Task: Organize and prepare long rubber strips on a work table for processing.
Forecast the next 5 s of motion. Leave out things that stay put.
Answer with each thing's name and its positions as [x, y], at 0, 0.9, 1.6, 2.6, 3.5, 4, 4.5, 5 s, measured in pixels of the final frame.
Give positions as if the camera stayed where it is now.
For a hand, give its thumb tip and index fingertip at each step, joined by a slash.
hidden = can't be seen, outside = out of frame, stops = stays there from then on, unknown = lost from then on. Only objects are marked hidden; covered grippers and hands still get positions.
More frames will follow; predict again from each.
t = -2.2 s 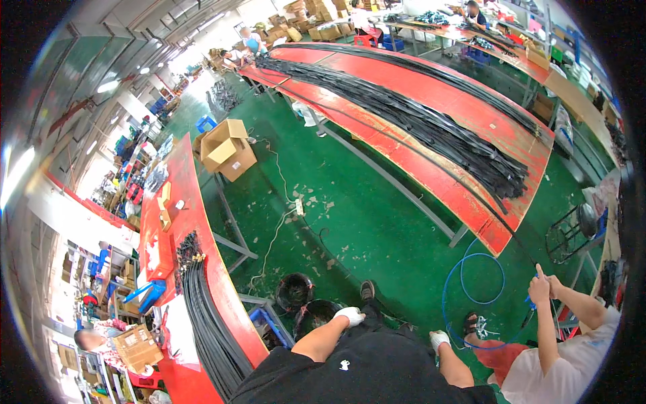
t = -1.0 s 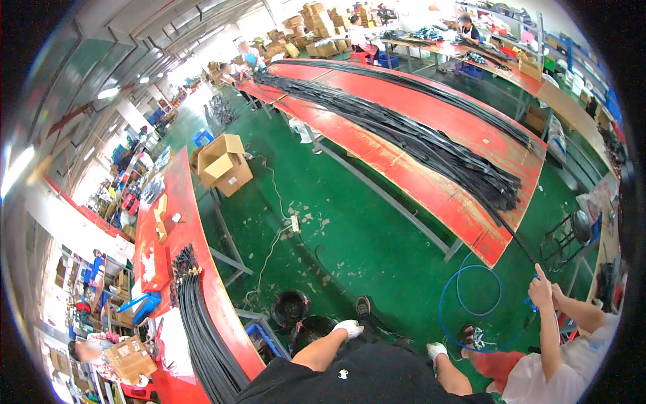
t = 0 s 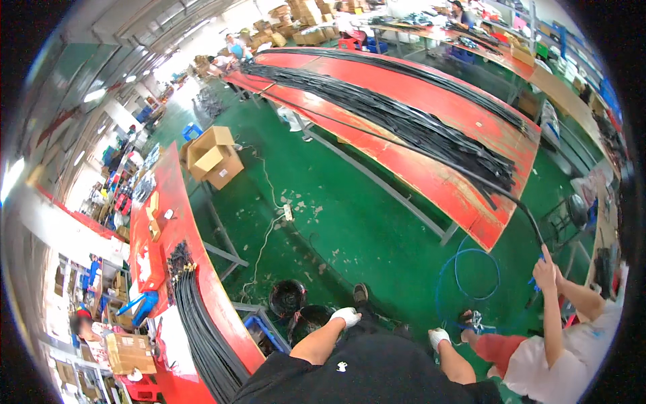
thin pull cord with metal tip: [400, 323] [405, 320] [409, 321] hidden [441, 354] [446, 350] [450, 337] [451, 343]
left hand: [359, 315]/[353, 316] [355, 317]/[349, 319] [358, 316]/[353, 318] [357, 313]/[353, 315] [374, 288]/[370, 287] [354, 283]/[349, 283] [369, 293]/[365, 293] [363, 294]/[359, 294]
right hand: [427, 331]/[429, 331] [423, 334]/[423, 335] [426, 335]/[426, 338] [429, 334]/[433, 335] [427, 351]/[427, 355] [434, 353]/[435, 356] [445, 339]/[444, 342] [443, 342]/[443, 346]

